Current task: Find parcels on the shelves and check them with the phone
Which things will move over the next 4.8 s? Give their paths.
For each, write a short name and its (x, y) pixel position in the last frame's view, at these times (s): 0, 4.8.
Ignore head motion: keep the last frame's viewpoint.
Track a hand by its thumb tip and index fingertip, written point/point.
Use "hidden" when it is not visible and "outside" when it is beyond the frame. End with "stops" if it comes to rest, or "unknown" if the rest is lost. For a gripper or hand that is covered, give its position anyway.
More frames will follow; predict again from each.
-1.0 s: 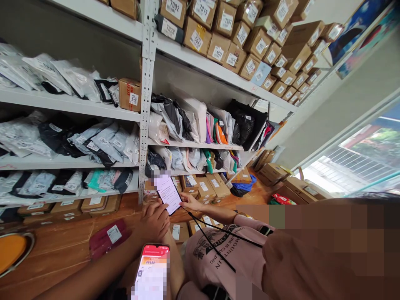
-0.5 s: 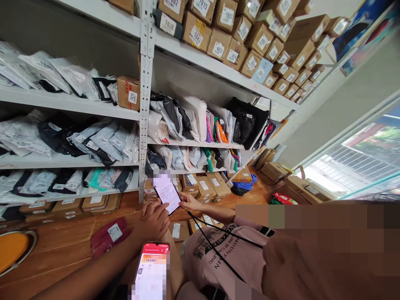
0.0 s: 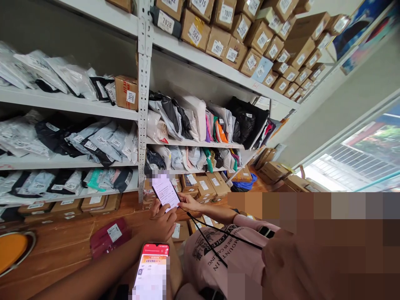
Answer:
left hand: (176, 221)/(176, 217) (124, 287)/(142, 252)

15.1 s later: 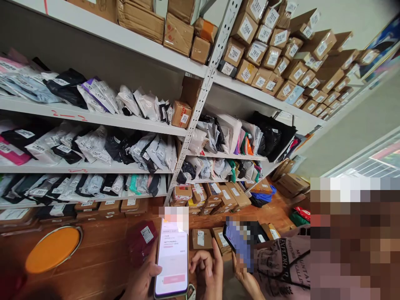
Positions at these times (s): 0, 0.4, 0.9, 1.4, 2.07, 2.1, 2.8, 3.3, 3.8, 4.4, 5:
left hand: (159, 263)/(157, 233) (156, 265)/(157, 234) (158, 266)/(162, 235) (157, 265)/(160, 233) (155, 267)/(162, 235) (155, 267)/(162, 235) (158, 265)/(163, 231) (158, 263)/(166, 231) (159, 262)/(159, 233) (161, 263)/(158, 234) (163, 269)/(162, 234)
right hand: (210, 261)/(216, 238) (209, 262)/(214, 238) (197, 271)/(204, 241) (175, 291)/(187, 241) (177, 276)/(186, 241) (176, 274)/(186, 241) (246, 259)/(224, 253) (189, 274)/(188, 245) (184, 275)/(191, 237) (187, 262)/(187, 237) (189, 248)/(185, 239)

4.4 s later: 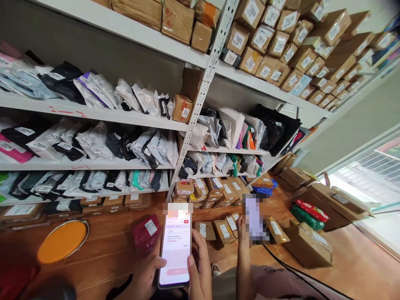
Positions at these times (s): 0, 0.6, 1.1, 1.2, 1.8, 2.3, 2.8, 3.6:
smartphone with red parcel app: (176, 246) (179, 249) (179, 249) (179, 250) (180, 249) (181, 250) (181, 252) (181, 253)
left hand: (165, 257)/(161, 229) (167, 262)/(165, 229) (169, 262)/(169, 229) (170, 264)/(170, 229) (171, 260)/(171, 226) (171, 262)/(165, 230) (172, 265)/(166, 231) (171, 267)/(174, 230)
right hand: (191, 256)/(191, 231) (192, 243)/(189, 234) (189, 241)/(187, 236) (187, 240)/(186, 237) (193, 239)/(188, 235) (195, 240)/(189, 235) (190, 247)/(191, 221) (198, 250)/(190, 218)

